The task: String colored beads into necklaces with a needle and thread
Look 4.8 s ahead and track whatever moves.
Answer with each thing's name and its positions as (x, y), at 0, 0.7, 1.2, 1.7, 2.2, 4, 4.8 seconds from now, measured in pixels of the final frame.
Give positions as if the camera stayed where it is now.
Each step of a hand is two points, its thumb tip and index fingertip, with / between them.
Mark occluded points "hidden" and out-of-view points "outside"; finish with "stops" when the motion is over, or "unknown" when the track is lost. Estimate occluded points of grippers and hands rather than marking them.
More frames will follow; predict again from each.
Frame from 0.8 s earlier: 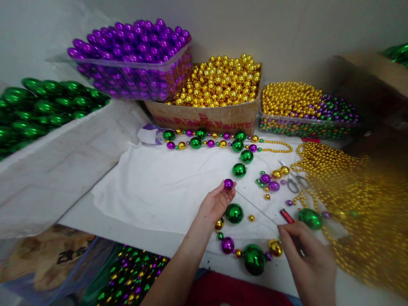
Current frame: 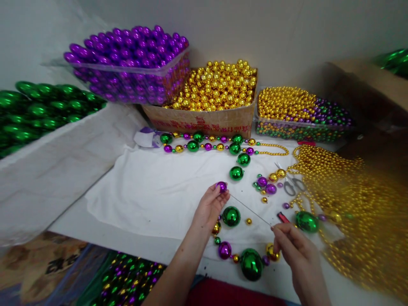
long beading needle: (251, 210) (247, 210) (246, 209) (244, 209) (240, 204) hidden hidden
medium purple bead: (222, 187) (221, 185) (227, 189) (227, 190) (236, 201) (248, 218) (248, 218)
left hand: (221, 188)/(221, 186) (221, 186)/(220, 183) (227, 190)/(227, 186) (225, 190)/(226, 187) (226, 187)/(234, 187) unknown
right hand: (275, 230)/(274, 240) (271, 235)/(264, 230) (267, 230)/(260, 227) (265, 233)/(260, 229) (249, 216)/(248, 210) (307, 213)/(302, 214) (299, 215)/(295, 217)

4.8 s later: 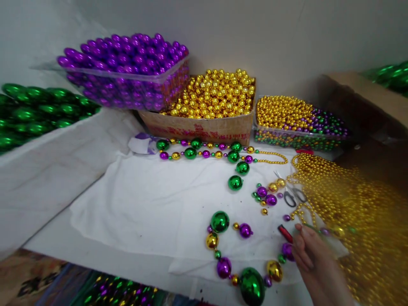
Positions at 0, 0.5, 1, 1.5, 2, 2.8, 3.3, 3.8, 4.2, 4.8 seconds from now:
long beading needle: hidden hidden (282, 221) (288, 212) (283, 216) (275, 219) (271, 231) (273, 222) (274, 215) (267, 216)
small green bead: hidden hidden hidden hidden hidden (256, 203) (248, 200) (250, 205) (287, 239) (280, 240)
medium gold bead: (273, 187) (273, 187) (273, 187) (273, 187) (273, 187) (273, 187) (273, 187) (273, 187) (273, 187) (257, 192)
right hand: (303, 230)/(298, 232) (302, 231)/(299, 230) (299, 234)/(296, 231) (300, 240)/(294, 236) (297, 247)/(292, 239) (296, 249)/(291, 249) (298, 262)/(291, 257) unknown

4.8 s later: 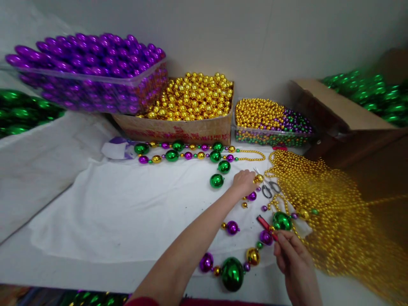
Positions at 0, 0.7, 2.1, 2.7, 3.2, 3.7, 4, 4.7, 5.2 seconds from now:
long beading needle: (244, 209) (237, 210) (232, 216) (224, 220) (217, 219) (216, 216) (216, 216) (218, 214) (221, 214)
small green bead: (257, 229) (250, 231) (245, 230) (240, 235) (231, 233) (230, 232) (230, 233) (229, 228) (229, 223)
medium gold bead: (236, 188) (212, 197) (199, 188) (202, 194) (200, 194) (198, 193) (198, 194) (205, 195) (212, 204)
left hand: (259, 184)/(257, 180) (210, 194)/(212, 190) (195, 187)/(196, 182) (199, 193)/(201, 191) (197, 194)/(197, 190) (194, 192)/(196, 191) (194, 192)/(196, 191) (201, 195)/(203, 190) (209, 202)/(210, 194)
right hand: (279, 234)/(276, 235) (252, 239)/(250, 242) (246, 241)/(244, 243) (241, 245)/(239, 250) (233, 240)/(231, 249) (232, 239)/(230, 249) (233, 239)/(230, 248) (231, 234)/(229, 242) (230, 231)/(229, 235)

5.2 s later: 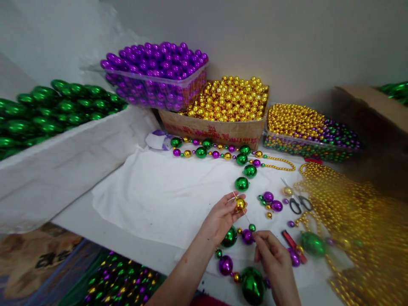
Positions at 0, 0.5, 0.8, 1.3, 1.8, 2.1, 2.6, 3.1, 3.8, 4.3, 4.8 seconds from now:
long beading needle: (246, 217) (240, 201) (250, 208) (314, 233) (269, 221) (254, 216) (256, 222) (255, 221) (253, 222) (251, 210) (257, 215)
small green bead: (252, 228) (255, 240) (257, 248) (261, 246) (264, 244) stops
medium gold bead: (240, 205) (248, 219) (264, 245) (271, 247) (278, 250) (272, 253) (273, 254) (273, 255) (273, 258) hidden hidden
small purple bead: (291, 224) (291, 224) (291, 224) (268, 207) (245, 190) (236, 191) (238, 194) (238, 195) (238, 195) (247, 201) (257, 212)
left hand: (237, 203)/(238, 194) (240, 194)/(243, 195) (246, 196)/(249, 198) (297, 228)/(304, 233) (248, 192)/(249, 188) (237, 190)/(239, 188) (238, 195)/(237, 191) (237, 195)/(238, 190) (237, 195)/(236, 193) (250, 203)/(243, 194) (259, 210)/(255, 208)
right hand: (256, 237)/(252, 240) (250, 220)/(247, 209) (264, 227)/(261, 230) (313, 249)/(307, 248) (286, 250)/(275, 242) (277, 253)/(269, 246) (276, 255)/(268, 250) (278, 256)/(269, 251) (277, 257)/(268, 253) (267, 239)/(261, 239) (264, 229)/(263, 228)

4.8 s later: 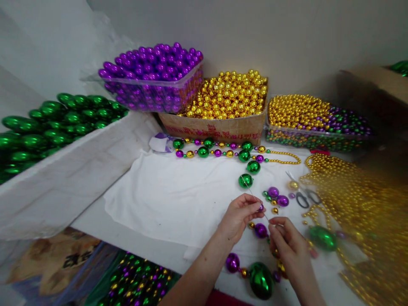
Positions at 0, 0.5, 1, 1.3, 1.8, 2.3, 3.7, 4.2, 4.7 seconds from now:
long beading needle: (261, 211) (262, 203) (267, 209) (283, 209) (274, 209) (262, 216) (260, 217) (256, 215) (252, 212)
small purple bead: (261, 208) (276, 222) (282, 241) (287, 255) (287, 255) (287, 255) hidden hidden hidden
large green bead: (245, 181) (245, 181) (245, 181) (247, 180) (241, 193) (237, 191) (238, 193) (239, 194) (247, 202)
left hand: (262, 206)/(258, 204) (267, 208)/(264, 209) (269, 207)/(268, 206) (256, 185)/(251, 175) (233, 181)/(245, 188) (229, 182)/(238, 188) (234, 187)/(237, 188) (233, 190)/(239, 182) (241, 197)/(248, 189)
right hand: (269, 224)/(268, 224) (272, 226)/(268, 216) (282, 228)/(279, 229) (291, 226)/(288, 227) (280, 232)/(279, 231) (285, 241)/(285, 245) (278, 238)/(275, 242) unknown

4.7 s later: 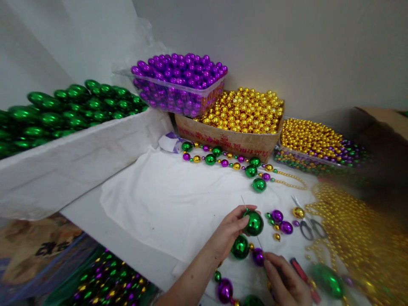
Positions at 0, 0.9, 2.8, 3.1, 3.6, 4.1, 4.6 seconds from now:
long beading needle: (256, 235) (266, 208) hidden hidden (304, 217) (330, 231) (318, 250)
medium purple bead: (259, 257) hidden (238, 253) (219, 240) (217, 221) stops
small green bead: hidden hidden (248, 250) (231, 241) (226, 226) stops
medium gold bead: hidden (263, 258) (256, 249) (239, 242) (231, 233) (224, 225) (224, 225)
small purple bead: hidden hidden (270, 251) (253, 245) (246, 239) (240, 234) (234, 230)
large green bead: (253, 223) (268, 240) (298, 258) (274, 248) (261, 250) (254, 240) (250, 237)
small gold bead: (277, 236) (277, 236) (277, 236) (277, 236) (277, 236) (277, 236) (267, 223)
unfinished multicolored bead necklace: (252, 302) outside (224, 260) (188, 256) (196, 231) (187, 232) (189, 233)
left hand: (250, 216)/(256, 208) (265, 207)/(267, 190) (234, 262)/(235, 263) (217, 255)/(211, 251) (255, 255)/(260, 232) (257, 256)/(260, 249) (282, 237)/(284, 240)
right hand: (267, 262)/(263, 258) (271, 218)/(266, 219) unknown

